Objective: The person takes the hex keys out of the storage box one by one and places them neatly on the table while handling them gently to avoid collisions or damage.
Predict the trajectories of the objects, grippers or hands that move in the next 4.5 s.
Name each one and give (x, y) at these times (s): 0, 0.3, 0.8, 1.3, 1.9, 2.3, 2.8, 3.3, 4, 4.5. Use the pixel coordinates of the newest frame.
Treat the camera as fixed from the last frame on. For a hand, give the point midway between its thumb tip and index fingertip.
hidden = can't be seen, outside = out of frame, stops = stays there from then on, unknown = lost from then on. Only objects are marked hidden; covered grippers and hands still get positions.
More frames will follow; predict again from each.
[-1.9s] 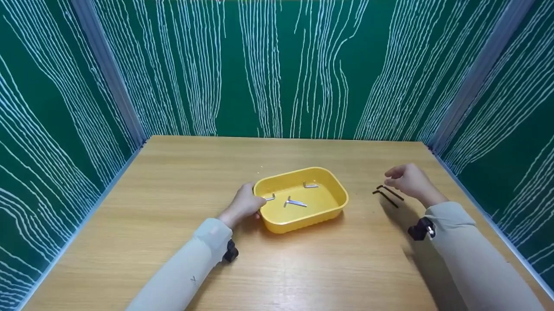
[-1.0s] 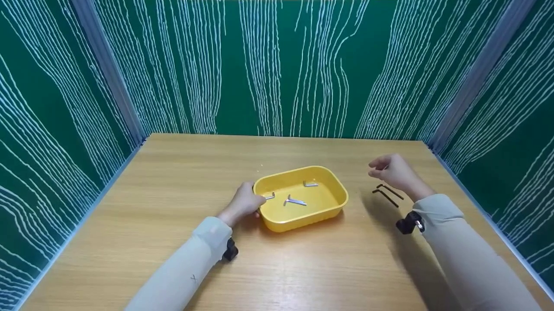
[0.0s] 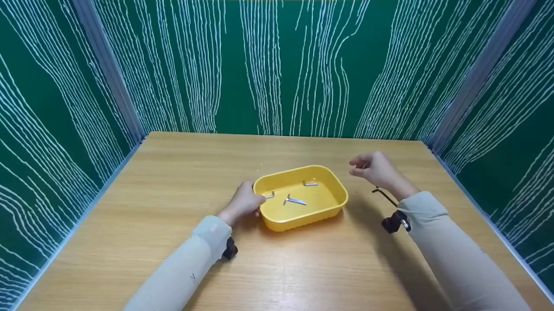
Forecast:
right hand: (360, 167) (355, 169) (347, 171) (337, 177) (322, 186) (316, 190) (311, 197) (309, 202) (307, 203) (304, 205)

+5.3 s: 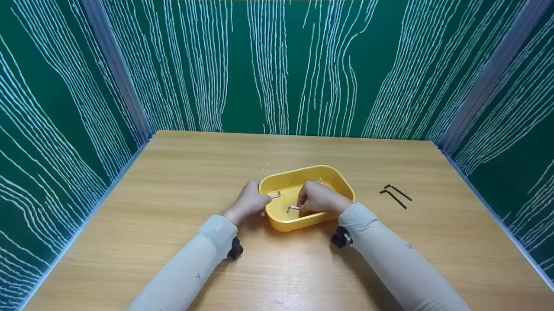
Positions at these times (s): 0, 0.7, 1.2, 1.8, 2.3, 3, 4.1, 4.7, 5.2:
longer silver hex key: (295, 208) (297, 200) (301, 196) (308, 189) (315, 186) (325, 181) (345, 176) (358, 177) (371, 182)
right hand: (311, 209) (311, 201) (316, 197) (324, 190) (330, 186) (341, 183) (360, 178) (374, 180) (386, 185)

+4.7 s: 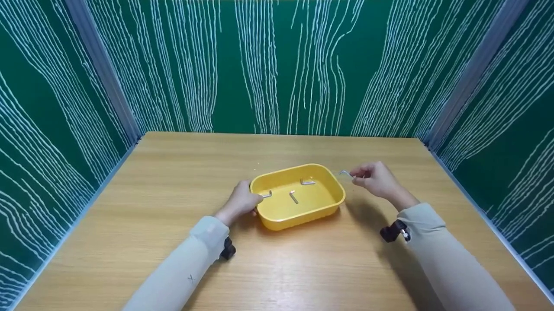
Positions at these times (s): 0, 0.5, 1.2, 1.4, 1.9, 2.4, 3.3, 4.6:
longer silver hex key: (347, 175) (360, 179) (373, 188) (373, 191) (374, 196) stops
right hand: (363, 177) (375, 181) (386, 191) (387, 194) (390, 199) (390, 199) (387, 197) (361, 178)

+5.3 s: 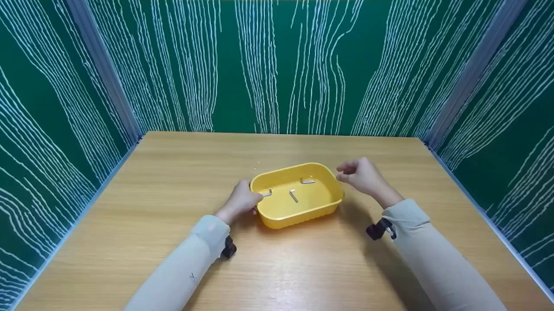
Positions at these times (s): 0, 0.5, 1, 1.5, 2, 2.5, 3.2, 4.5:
right hand: (348, 172) (340, 171) (328, 174) (320, 176) (311, 181) (306, 187) (301, 196) (305, 195)

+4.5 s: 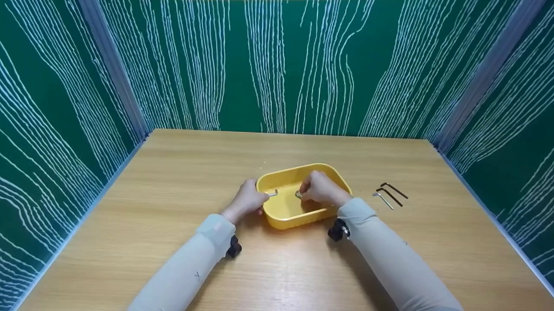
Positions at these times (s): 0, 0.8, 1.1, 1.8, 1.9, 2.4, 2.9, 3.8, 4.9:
medium silver hex key: (299, 195) (307, 184) (312, 180) (326, 172) (329, 171) (339, 170) (350, 171) (367, 189) (372, 202)
right hand: (311, 195) (321, 185) (326, 180) (339, 173) (342, 173) (352, 172) (364, 174) (382, 190) (388, 204)

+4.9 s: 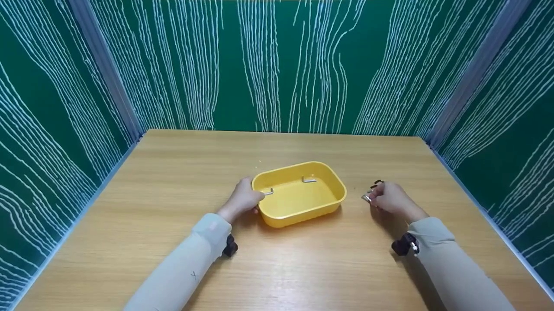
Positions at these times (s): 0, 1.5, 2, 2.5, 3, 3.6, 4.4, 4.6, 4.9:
right hand: (382, 200) (379, 193) (370, 181) (359, 174) (343, 174) (332, 180) (318, 188) stops

